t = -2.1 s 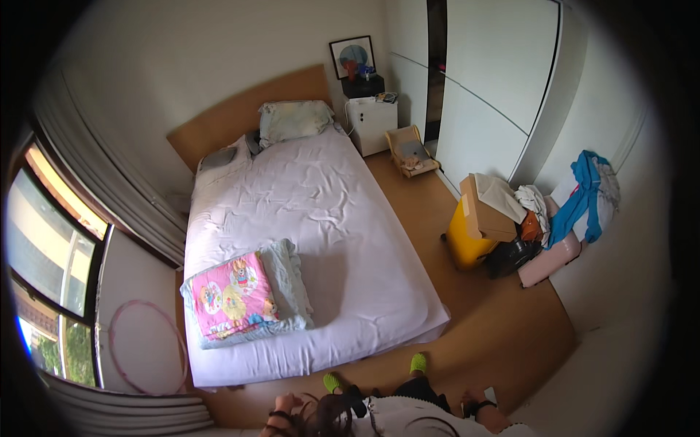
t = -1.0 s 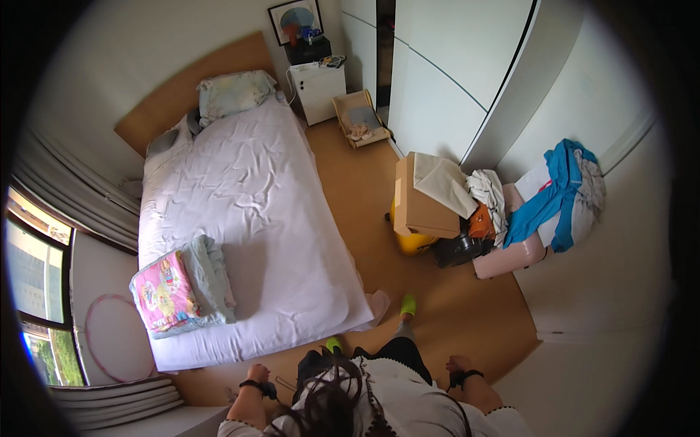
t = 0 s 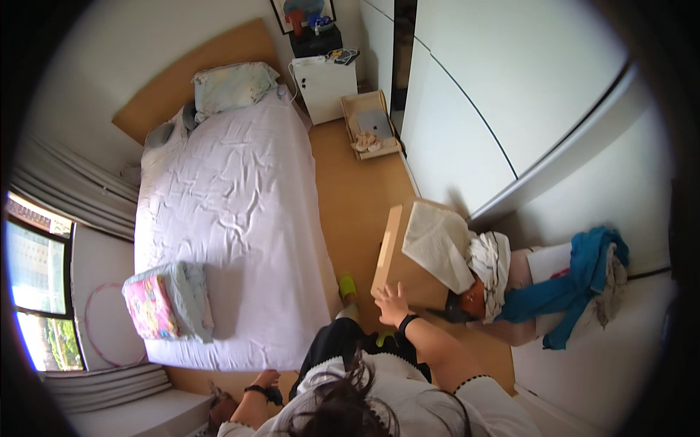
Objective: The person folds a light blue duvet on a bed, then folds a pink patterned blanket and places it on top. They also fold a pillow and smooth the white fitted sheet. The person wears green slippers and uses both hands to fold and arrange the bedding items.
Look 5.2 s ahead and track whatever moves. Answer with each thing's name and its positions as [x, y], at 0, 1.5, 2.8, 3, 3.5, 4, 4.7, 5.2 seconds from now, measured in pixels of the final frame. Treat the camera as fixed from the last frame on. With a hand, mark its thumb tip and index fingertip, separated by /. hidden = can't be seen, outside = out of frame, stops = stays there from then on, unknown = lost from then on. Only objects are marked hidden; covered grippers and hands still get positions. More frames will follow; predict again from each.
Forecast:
flat cardboard box: [413, 262] [414, 254] [407, 183] [407, 183] [413, 238] [417, 247] [417, 247] [420, 225]
left hand: [278, 375]/[278, 371] [249, 262]/[249, 258] [247, 225]/[250, 227] [242, 208]/[244, 210] [236, 198]/[239, 201] [231, 203]/[234, 204] [236, 189]/[238, 192] [232, 193]/[235, 195]
right hand: [383, 315]/[379, 304] [394, 304]/[390, 301] [388, 209]/[389, 217] [377, 225]/[371, 234] [403, 241]/[403, 244] [387, 224]/[389, 225] [335, 323]/[337, 328] [371, 235]/[375, 239]

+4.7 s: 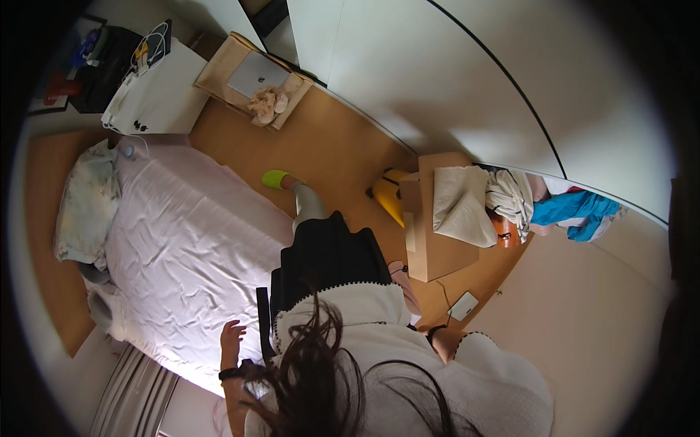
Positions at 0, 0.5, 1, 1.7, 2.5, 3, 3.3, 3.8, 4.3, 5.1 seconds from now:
beige folded cloth: [462, 204] [462, 204] [462, 204] [463, 210] [322, 134] [141, 358] [190, 376] [321, 397] [318, 382] outside
flat cardboard box: [437, 221] [442, 214] [443, 212] [346, 165] stops
left hand: [238, 327]/[238, 322] [240, 332]/[240, 327] [240, 334]/[240, 329] [241, 327]/[242, 322] [231, 305]/[214, 293] [206, 348]/[192, 350] [245, 368]/[232, 358] [324, 419]/[319, 413] [345, 394]/[339, 386] outside
right hand: [415, 324]/[416, 322] [383, 234]/[386, 230] [420, 252]/[417, 252] [457, 227]/[467, 236] [378, 191]/[378, 181] [136, 341]/[134, 336] [152, 402]/[158, 393] [293, 404]/[287, 393] [298, 392]/[296, 388] outside

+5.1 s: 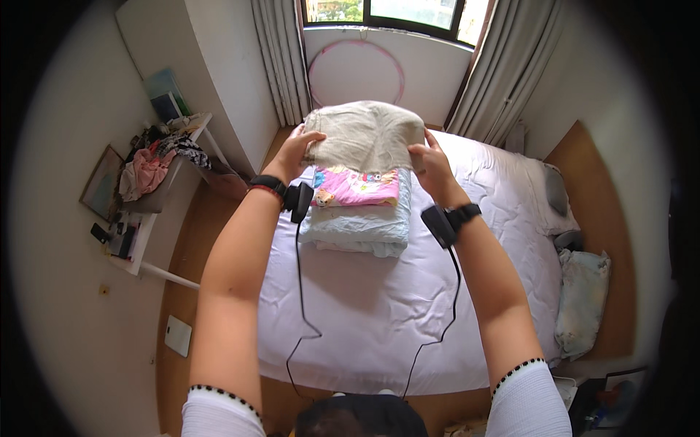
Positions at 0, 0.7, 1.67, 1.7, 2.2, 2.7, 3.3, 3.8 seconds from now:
left hand: [320, 140]/[312, 131] [307, 316]/[306, 309] [348, 379]/[350, 373] [351, 380]/[354, 374] [315, 380]/[318, 376] [365, 387]/[366, 381] [444, 381]/[443, 366] [484, 366]/[485, 351]
right hand: [411, 151]/[414, 131] [431, 313]/[435, 306] outside outside outside outside outside [526, 422]/[524, 420]

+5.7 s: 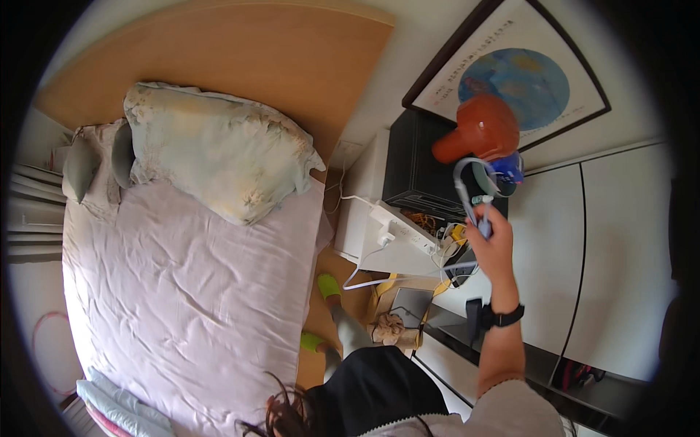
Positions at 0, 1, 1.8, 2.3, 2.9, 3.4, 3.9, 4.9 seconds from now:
pale blue floral pillow: [219, 147] [219, 147] [196, 150] [212, 301] [198, 331] [221, 315] [218, 310] [218, 310]
small blue-gray device with looped band: [481, 222] [439, 183] stops
left hand: [293, 402]/[275, 390] [289, 406]/[271, 394] [305, 395]/[293, 385] [231, 364]/[249, 345] [219, 405]/[213, 399] [244, 372]/[240, 382] [248, 374]/[236, 378] [222, 351]/[196, 351]
right hand: [469, 226]/[471, 219] [300, 208]/[306, 161] [231, 171]/[232, 159] [197, 360]/[188, 347] [222, 341]/[215, 330] [294, 203]/[297, 191] [302, 179]/[314, 154] [333, 149]/[336, 148]

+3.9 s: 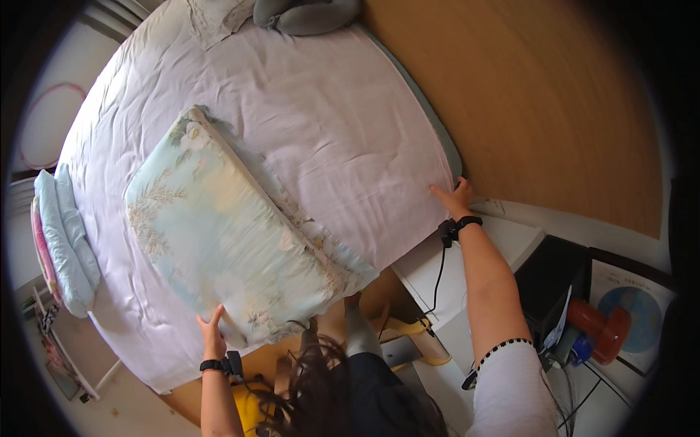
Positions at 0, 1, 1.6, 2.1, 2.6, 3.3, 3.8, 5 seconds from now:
left hand: [223, 317]/[205, 305] [220, 287]/[190, 266] [243, 188]/[227, 163] [248, 191]/[234, 167] [248, 191]/[234, 166] [245, 182]/[231, 158] [217, 242]/[205, 214] [233, 236]/[217, 202]
right hand: [436, 187]/[463, 177] [477, 187]/[478, 188] [301, 89]/[297, 74] [305, 72]/[309, 74] [347, 63]/[349, 65] [354, 220]/[356, 224] [406, 305]/[407, 311] [240, 97]/[241, 92]

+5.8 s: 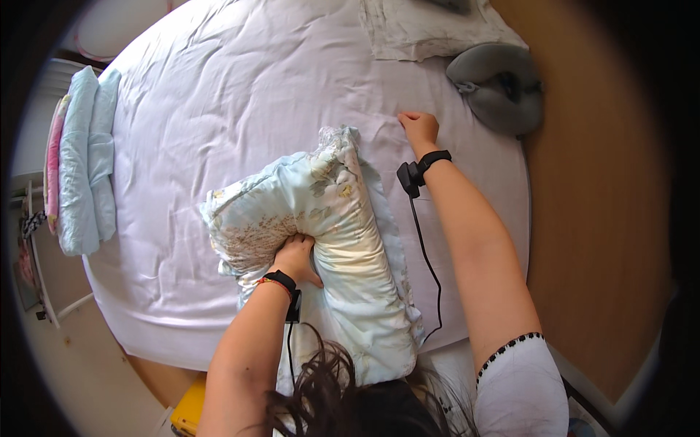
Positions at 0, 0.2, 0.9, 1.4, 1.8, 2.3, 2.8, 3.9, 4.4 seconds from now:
left hand: [320, 285]/[310, 237] [320, 285]/[310, 238] [319, 286]/[313, 240] [321, 286]/[313, 242] [319, 284]/[313, 238] [313, 279]/[305, 224] [304, 271]/[294, 218] [312, 281]/[304, 227] [320, 282]/[314, 231]
right hand: [401, 115]/[402, 118] [399, 114]/[399, 117] [421, 90]/[423, 94] [415, 88]/[418, 92] [416, 130]/[413, 132] [419, 353]/[417, 353] [382, 397]/[380, 399] [439, 317]/[441, 310] [332, 111]/[337, 102]

